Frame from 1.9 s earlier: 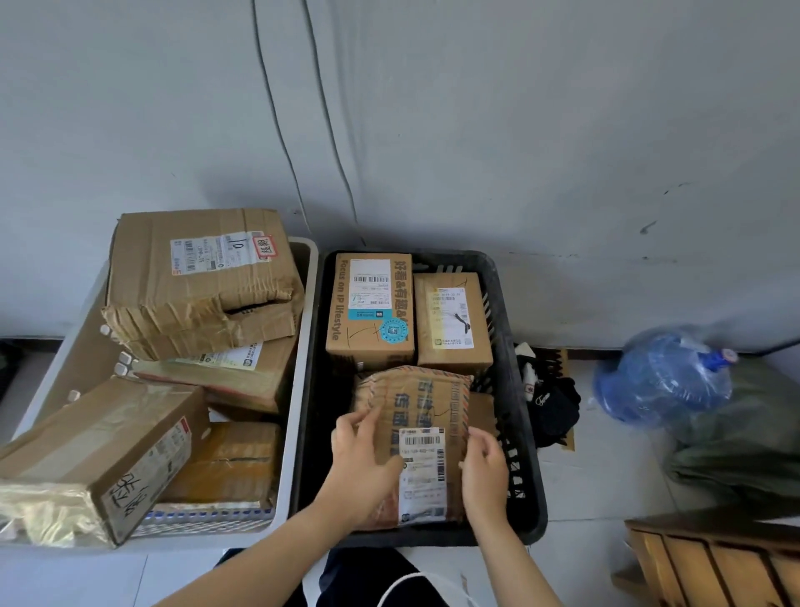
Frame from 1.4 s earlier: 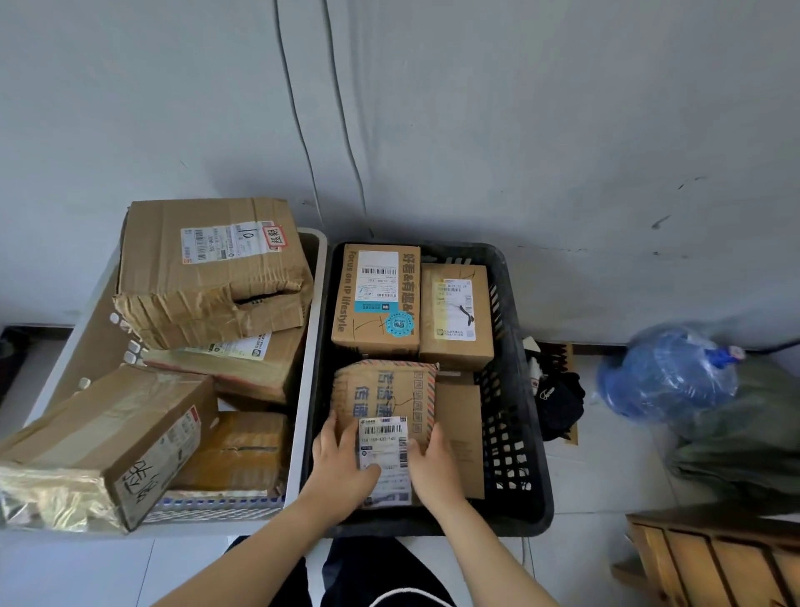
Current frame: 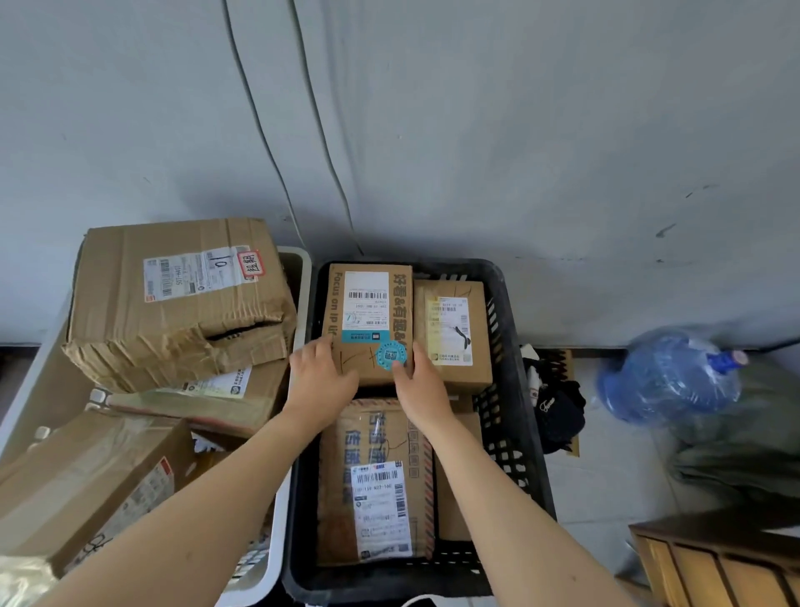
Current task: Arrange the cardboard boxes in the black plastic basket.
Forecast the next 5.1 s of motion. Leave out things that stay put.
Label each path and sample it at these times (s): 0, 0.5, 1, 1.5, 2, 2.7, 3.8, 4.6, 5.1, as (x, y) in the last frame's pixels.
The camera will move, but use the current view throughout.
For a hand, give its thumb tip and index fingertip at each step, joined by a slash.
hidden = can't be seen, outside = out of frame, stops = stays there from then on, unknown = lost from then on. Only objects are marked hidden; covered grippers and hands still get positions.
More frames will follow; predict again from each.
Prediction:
cardboard box with teal sticker: (369, 322) (382, 322) (462, 334) (441, 337) (455, 412) (398, 402) (381, 484) stops
small cardboard box with yellow-white label: (451, 333) (451, 333) (451, 333) (451, 333) (451, 333) (451, 333) (451, 333) (447, 322) (374, 318)
left hand: (351, 371)/(329, 334) (352, 333)/(342, 323) (456, 367)/(395, 291) (374, 307)/(380, 335) (396, 395)/(391, 407) (329, 382)/(352, 402) (276, 365)/(316, 363) (429, 321)/(414, 333) (360, 357)/(330, 329)
right hand: (394, 360)/(410, 336) (410, 347)/(418, 337) (494, 353)/(469, 354) (492, 334)/(472, 338) (513, 386)/(486, 393) (466, 386)/(448, 369) (480, 372)/(452, 378) (462, 346)/(474, 344) (395, 358)/(393, 339)

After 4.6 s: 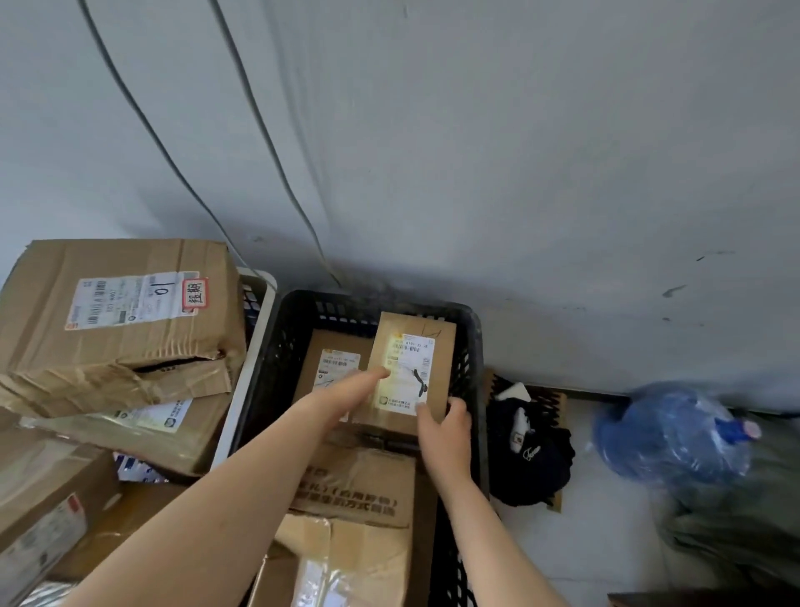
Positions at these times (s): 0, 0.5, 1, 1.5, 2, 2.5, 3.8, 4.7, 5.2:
cardboard box with striped edges and red stamp: (326, 546) (326, 546) (326, 546) (326, 546) (326, 546) (326, 546) (309, 508) (325, 510) (307, 511)
cardboard box with teal sticker: (344, 526) (344, 526) (323, 528) (421, 382) (419, 379) (417, 360) (351, 530) stops
small cardboard box with yellow-white label: (406, 374) (328, 358) (323, 372) stops
left hand: (387, 371)/(375, 378) (311, 400)/(288, 362) (305, 454)/(291, 498) (382, 322)/(378, 323) (397, 336)/(404, 350) (392, 359)/(380, 325) (344, 519)/(333, 504) (284, 541)/(258, 551) (227, 483)/(210, 515)
right hand: (422, 401)/(438, 397) (348, 405)/(352, 382) (380, 443)/(352, 452) (487, 345)/(488, 344) (448, 353)/(471, 328) (404, 366)/(436, 339) (360, 488)/(367, 485) (325, 566)/(373, 529) (361, 513)/(363, 528)

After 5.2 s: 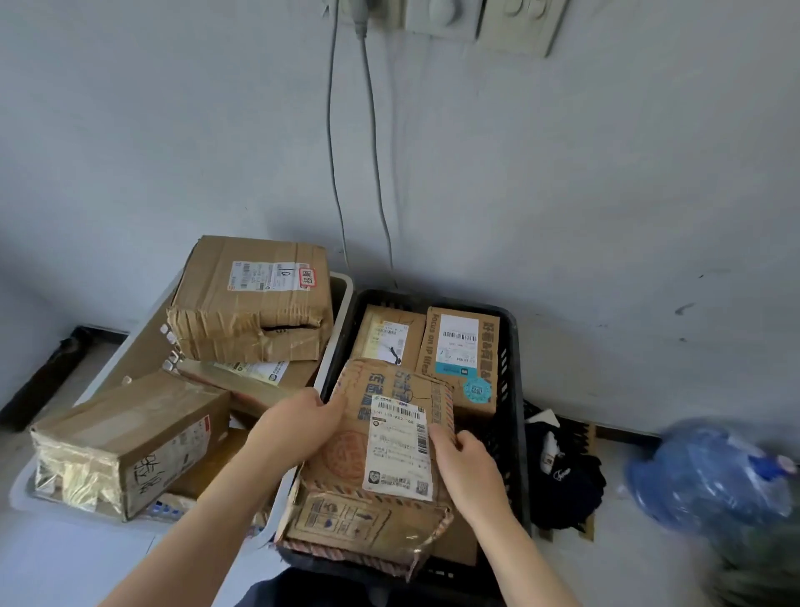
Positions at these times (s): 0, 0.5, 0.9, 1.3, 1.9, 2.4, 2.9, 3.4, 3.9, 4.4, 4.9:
cardboard box with striped edges and red stamp: (381, 444) (395, 309) (380, 315) (368, 308) stops
cardboard box with teal sticker: (460, 357) (460, 357) (462, 348) (464, 352) (481, 356) (447, 439) (414, 458) (378, 467) (376, 477) (398, 483) (379, 466)
left hand: (342, 389)/(325, 416) (353, 305)/(332, 302) (391, 396)/(401, 386) (447, 404)/(418, 381) (438, 367)/(440, 364) (407, 415)/(396, 437) (385, 404)/(388, 434) (350, 414)/(345, 441) (389, 421)/(357, 402) (397, 405)/(376, 435) (356, 473)/(345, 459)
right hand: (434, 422)/(431, 444) (438, 307)/(434, 308) (479, 399)/(493, 389) (472, 409)/(491, 397) (531, 391)/(525, 413) (509, 446)/(503, 468) (460, 413)/(456, 435) (404, 399)/(407, 410) (425, 420)/(416, 427) (444, 442)/(436, 460) (401, 495)/(403, 466)

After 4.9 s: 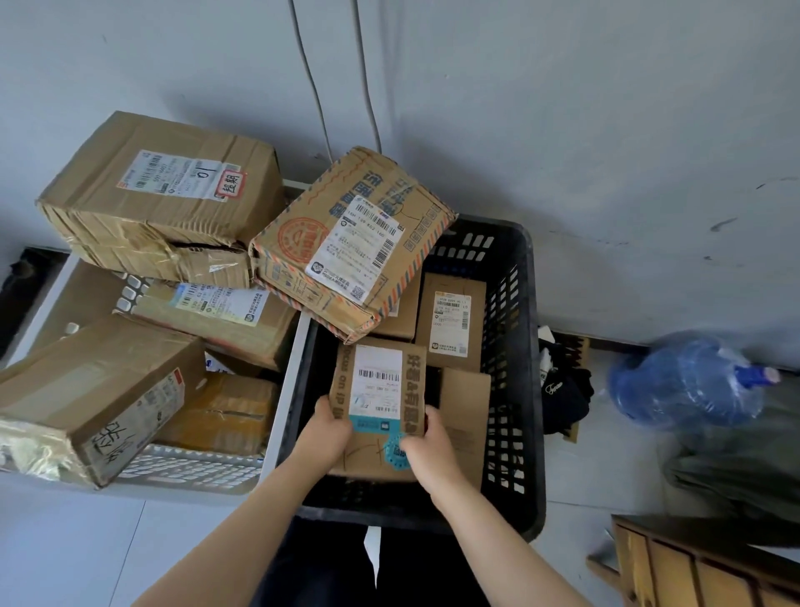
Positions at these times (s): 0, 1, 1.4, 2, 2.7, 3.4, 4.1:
cardboard box with striped edges and red stamp: (354, 242) (354, 242) (354, 242) (484, 283) (492, 285) (470, 281) (469, 283)
left hand: (353, 419)/(339, 402) (365, 415)/(363, 385) (265, 256)/(248, 248) (458, 302)/(423, 253) (452, 275)/(439, 252) (437, 290)/(430, 274) (439, 284)/(420, 264)
right hand: (402, 440)/(403, 411) (400, 413)/(413, 374) (423, 330)/(425, 316) (548, 321)/(537, 310) (555, 316)/(568, 298) (506, 307)/(534, 304) (495, 292)/(515, 274)

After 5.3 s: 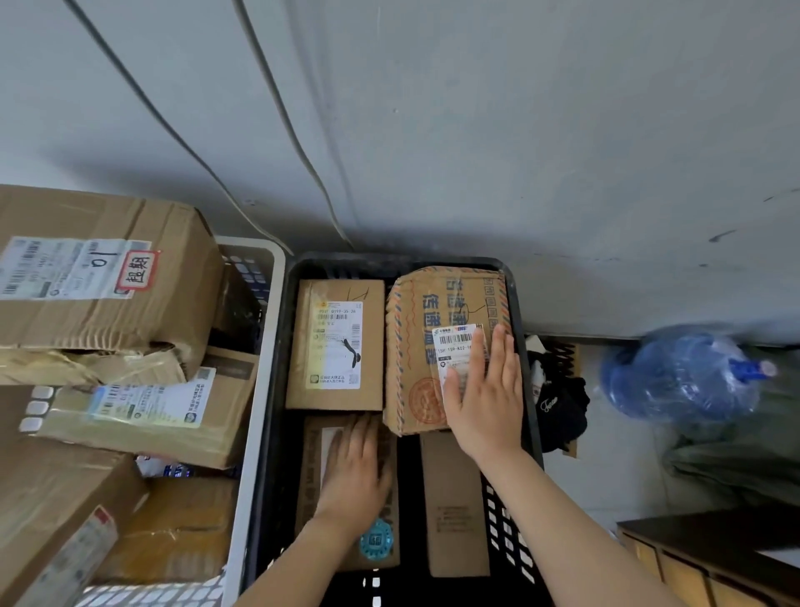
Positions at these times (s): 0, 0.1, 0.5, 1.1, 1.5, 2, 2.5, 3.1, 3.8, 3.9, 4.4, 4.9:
cardboard box with teal sticker: (349, 492) (348, 494) (348, 519) (366, 524) (366, 524) (364, 513) (353, 511) (346, 523) (344, 511) (342, 517) (357, 517) (355, 529)
narrow plain brown box: (454, 504) (454, 504) (454, 504) (454, 504) (454, 504) (440, 503) (429, 507) (449, 501) (444, 497) (442, 495) (435, 503) (434, 509)
left hand: (386, 466)/(375, 427) (403, 454)/(375, 414) (400, 446)/(379, 430) (420, 381)/(411, 330) (386, 389)/(402, 352) (355, 525)/(324, 454) (335, 509)/(318, 451) (349, 520)/(325, 461) (384, 552)/(408, 504) (371, 534)/(374, 465) (349, 524)/(313, 456) (364, 510)/(359, 469)
right hand: (452, 369)/(484, 331) (454, 366)/(484, 328) (397, 424)/(418, 364) (445, 383)/(479, 342) (451, 406)/(475, 357) (403, 539)/(466, 463) (388, 543)/(448, 469) (449, 511)/(500, 480) (420, 521)/(476, 470) (411, 521)/(471, 468) (432, 511)/(464, 462) (416, 513)/(447, 463)

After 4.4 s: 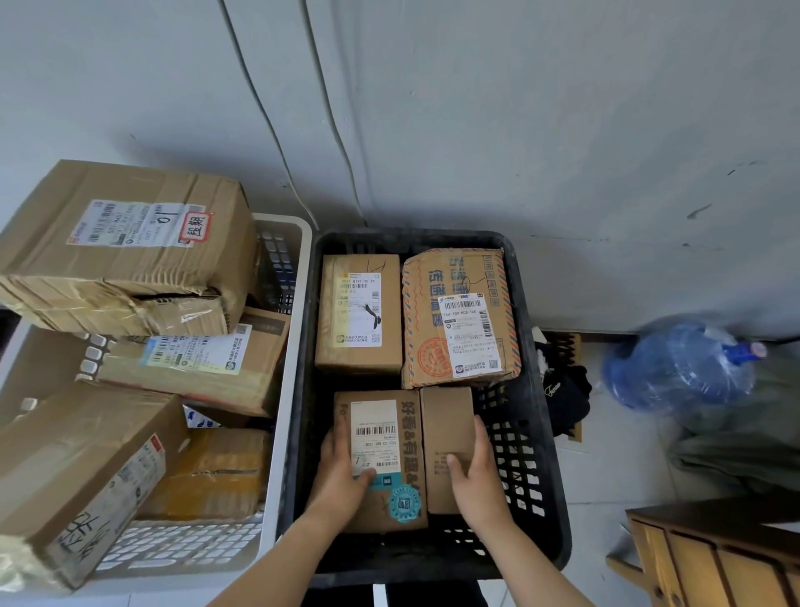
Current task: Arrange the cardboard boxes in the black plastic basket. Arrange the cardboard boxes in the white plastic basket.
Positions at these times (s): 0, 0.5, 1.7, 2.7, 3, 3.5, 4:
long taped cardboard box with handwritten label: (85, 476) (85, 476) (85, 476) (106, 490) (142, 486) (142, 502) (125, 494)
left hand: (372, 470)/(337, 409) (386, 450)/(380, 419) outside (17, 462)/(28, 460) (64, 467)/(80, 472) (66, 460)/(78, 465) (98, 360)/(103, 348)
right hand: (448, 457)/(475, 412) (433, 454)/(460, 411) (147, 450)/(163, 441) (194, 413)/(186, 434) (178, 417)/(231, 411) (226, 428)/(262, 406) (230, 368)/(271, 360)

